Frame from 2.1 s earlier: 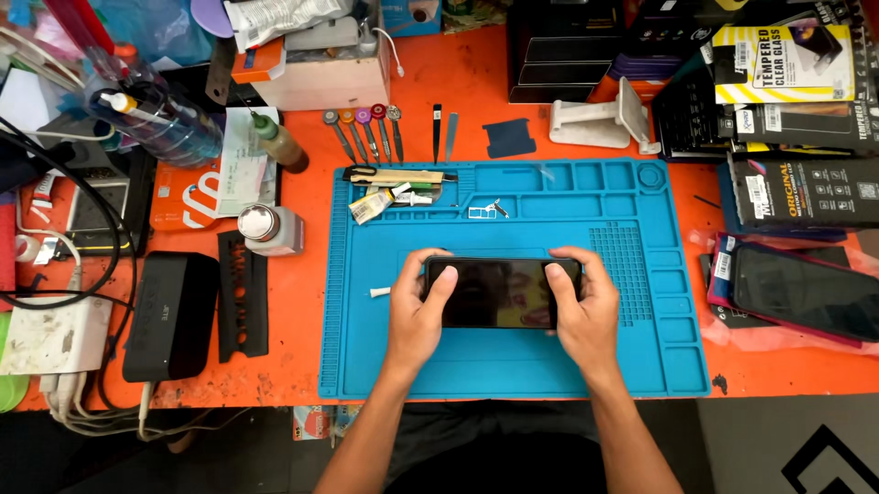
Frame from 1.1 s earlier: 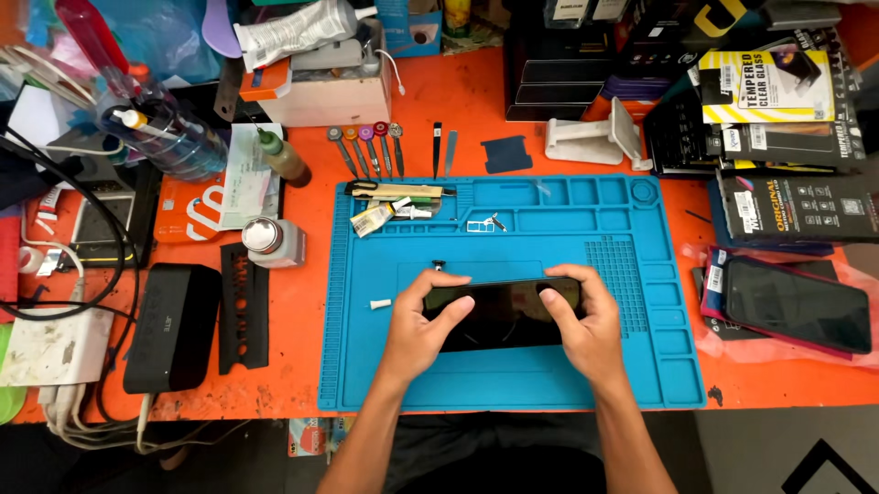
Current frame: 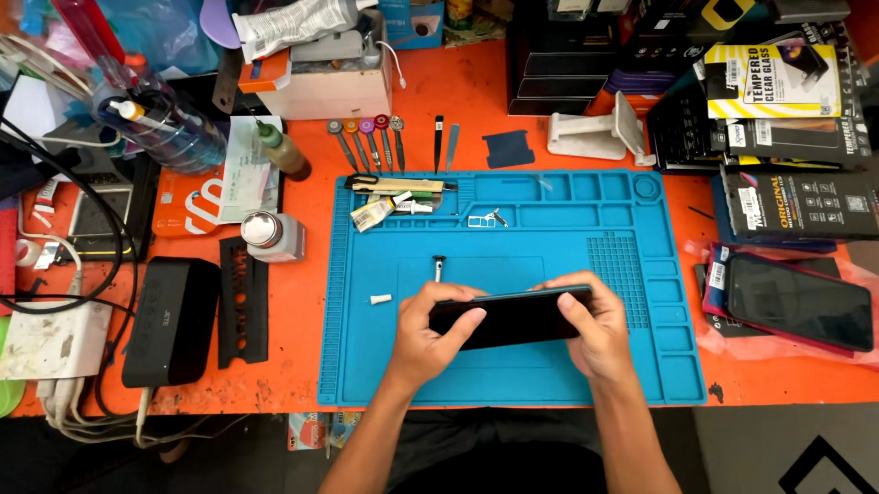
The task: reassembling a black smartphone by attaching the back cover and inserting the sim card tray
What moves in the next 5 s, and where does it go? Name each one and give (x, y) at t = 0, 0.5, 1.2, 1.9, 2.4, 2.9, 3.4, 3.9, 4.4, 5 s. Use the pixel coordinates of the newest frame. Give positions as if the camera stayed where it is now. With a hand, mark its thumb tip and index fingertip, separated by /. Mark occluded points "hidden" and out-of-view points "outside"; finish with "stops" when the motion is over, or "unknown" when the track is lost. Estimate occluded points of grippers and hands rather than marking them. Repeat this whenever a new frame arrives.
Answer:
black smartphone with teal back: (511, 317) (510, 317) (487, 285) (502, 311) (506, 309) (509, 307) (507, 308) (508, 303) (504, 302) (513, 297)
left hand: (478, 307)/(469, 299) (476, 301)/(466, 291) (496, 302)/(471, 240) (508, 351)/(514, 284) (509, 352)/(515, 286) (512, 350)/(520, 287) (512, 350)/(520, 285) (511, 346)/(520, 283) (510, 341)/(514, 280) (507, 327)/(493, 268)
right hand: (560, 296)/(549, 288) (556, 292)/(550, 287) (511, 369)/(500, 326) (531, 301)/(529, 238) (532, 303)/(527, 253) (532, 302)/(532, 257) (529, 302)/(532, 257) (529, 299)/(533, 257) (513, 314)/(524, 245) (532, 285)/(522, 265)

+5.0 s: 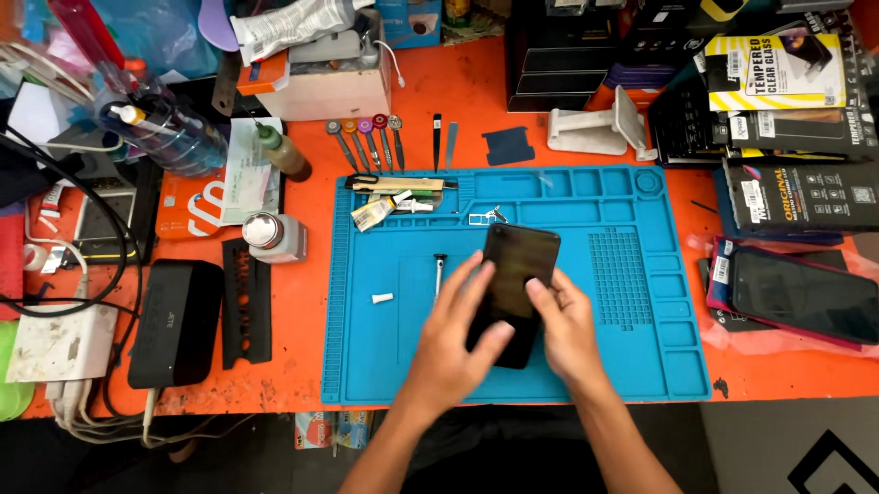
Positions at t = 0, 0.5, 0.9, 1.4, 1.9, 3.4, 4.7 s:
black smartphone with teal back: (512, 295) (504, 326) (507, 301) (512, 316) (524, 316) (512, 319) (512, 305)
left hand: (505, 325)/(491, 266) (458, 277)/(475, 282) (428, 273)/(452, 252) (456, 307)/(479, 284) (488, 330)/(489, 319) (487, 338)/(479, 325) (428, 300)/(440, 289)
right hand: (531, 283)/(522, 263) (503, 310)/(496, 266) (524, 319)/(519, 306) (594, 285)/(563, 266) (612, 303)/(580, 299) (558, 334)/(563, 325) (587, 303)/(573, 303)

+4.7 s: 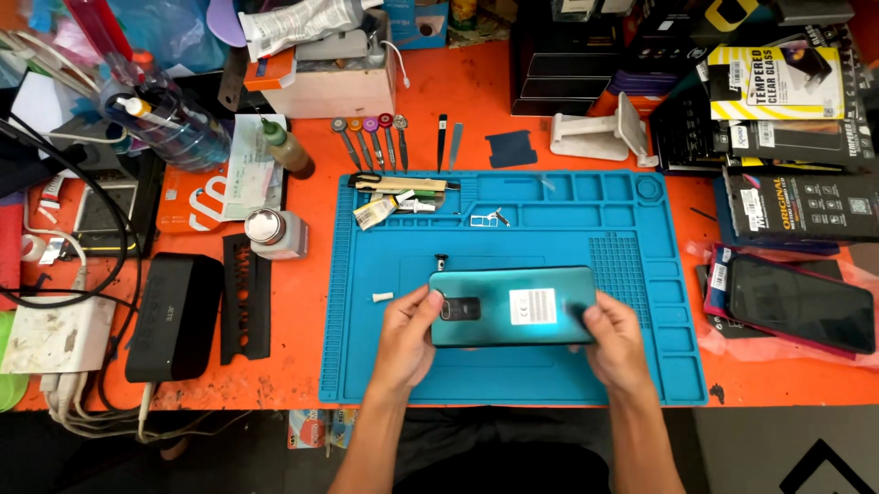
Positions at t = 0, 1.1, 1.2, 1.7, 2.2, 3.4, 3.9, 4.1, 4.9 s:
black smartphone with teal back: (512, 306) (494, 306) (498, 309) (536, 306) (537, 311) (513, 327) (518, 326) (536, 321) (535, 324)
small white nozzle cap: (382, 296) (382, 296) (382, 296) (380, 294) (387, 292) (408, 274) (418, 268) stops
left hand: (429, 300)/(441, 289) (488, 306)/(483, 333) (496, 311)/(485, 331) (397, 278)/(400, 271) (387, 298)/(387, 293) (443, 306)/(433, 306) (438, 297)/(428, 299) (441, 267)/(434, 271) (424, 280)/(412, 268)
right hand: (587, 306)/(573, 305) (479, 356)/(501, 270) (484, 358)/(499, 267) (536, 317)/(529, 274) (537, 308)/(531, 280) (513, 319)/(511, 290) (520, 319)/(520, 285) (538, 315)/(541, 279) (536, 320)/(541, 285)

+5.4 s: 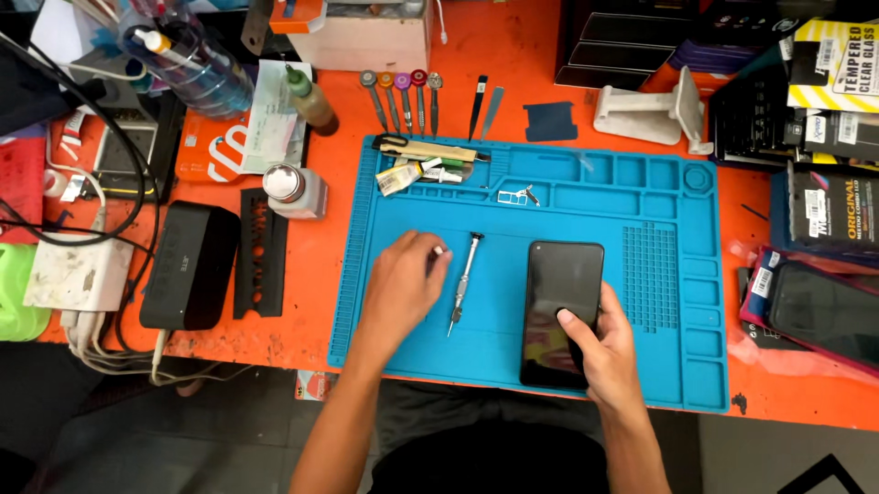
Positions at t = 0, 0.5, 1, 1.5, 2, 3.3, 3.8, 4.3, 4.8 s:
black smartphone with teal back: (562, 316) (578, 340) (574, 378) (563, 345) (562, 321) stops
white SIM card tray: (511, 198) (511, 198) (511, 198) (511, 198) (514, 197) (507, 271) (514, 280) stops
left hand: (446, 254)/(443, 255) (530, 283)/(542, 238) (545, 315)/(553, 309) (535, 274)/(561, 267) (507, 199)/(501, 188) (494, 271)/(497, 280) (505, 280)/(506, 286) (506, 280)/(501, 294) (507, 279)/(509, 278)
right hand: (564, 312)/(571, 274) (586, 328)/(575, 285) (572, 350)/(536, 306) (563, 330)/(557, 284) (567, 315)/(578, 270) (569, 313)/(581, 278) (568, 314)/(580, 277) (562, 316)/(577, 275) (561, 313)/(577, 271)

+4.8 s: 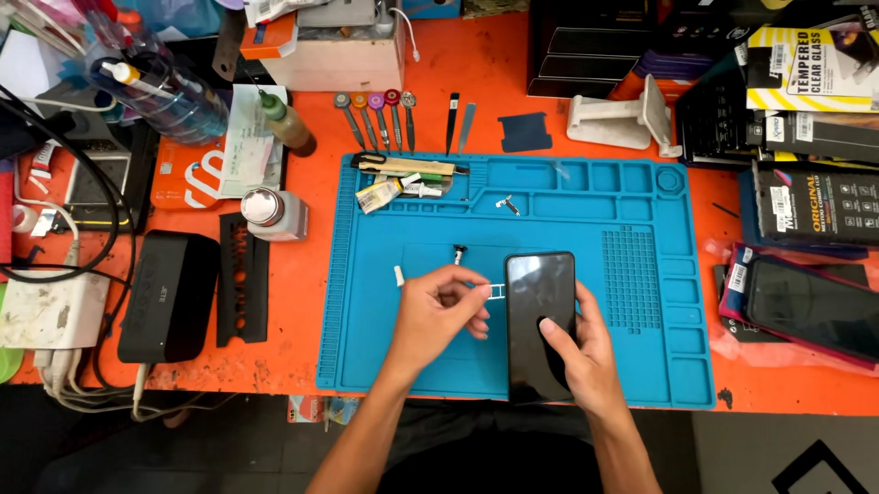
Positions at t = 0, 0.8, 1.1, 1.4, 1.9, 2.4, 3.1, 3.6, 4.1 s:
left hand: (489, 291)/(492, 290) (489, 304)/(491, 282) (472, 291)/(475, 302) (487, 291)/(487, 312) (492, 292)/(488, 317) (509, 311)/(513, 251) (479, 310)/(481, 261) (418, 275)/(395, 263) (438, 296)/(439, 297)
right hand: (545, 321)/(558, 278) (546, 322)/(554, 280) (548, 321)/(558, 278) (547, 324)/(559, 280) (541, 326)/(556, 281) (550, 334)/(553, 284) (539, 330)/(542, 283) (549, 318)/(565, 273) (534, 308)/(561, 266)

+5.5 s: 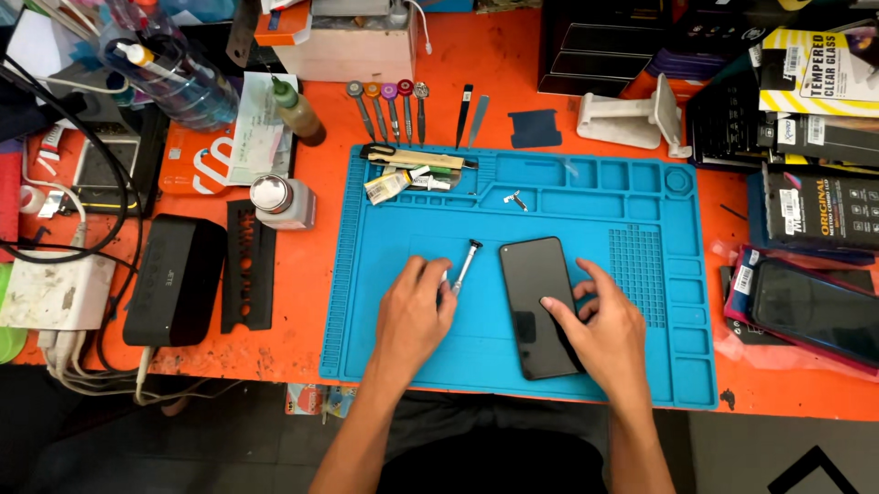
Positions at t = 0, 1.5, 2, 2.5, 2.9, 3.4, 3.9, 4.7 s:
black smartphone with teal back: (543, 307) (552, 309) (547, 316) (547, 315) (549, 305) (563, 290) (556, 288) (560, 278)
small white nozzle cap: (445, 276) hidden (449, 276) (432, 272) (432, 272) (422, 250) (445, 270) (426, 273)
left hand: (443, 286)/(448, 267) (452, 282)/(457, 270) (452, 281)/(452, 260) (501, 321)/(505, 295) (491, 311)/(497, 288) (428, 261)/(419, 249) (449, 275)/(448, 266) (434, 274)/(434, 255)
right hand: (547, 303)/(580, 263) (577, 307)/(576, 273) (553, 313)/(562, 271) (549, 312)/(562, 268) (537, 321)/(576, 258) (534, 312)/(603, 246) (531, 314)/(588, 256) (507, 297)/(497, 274)

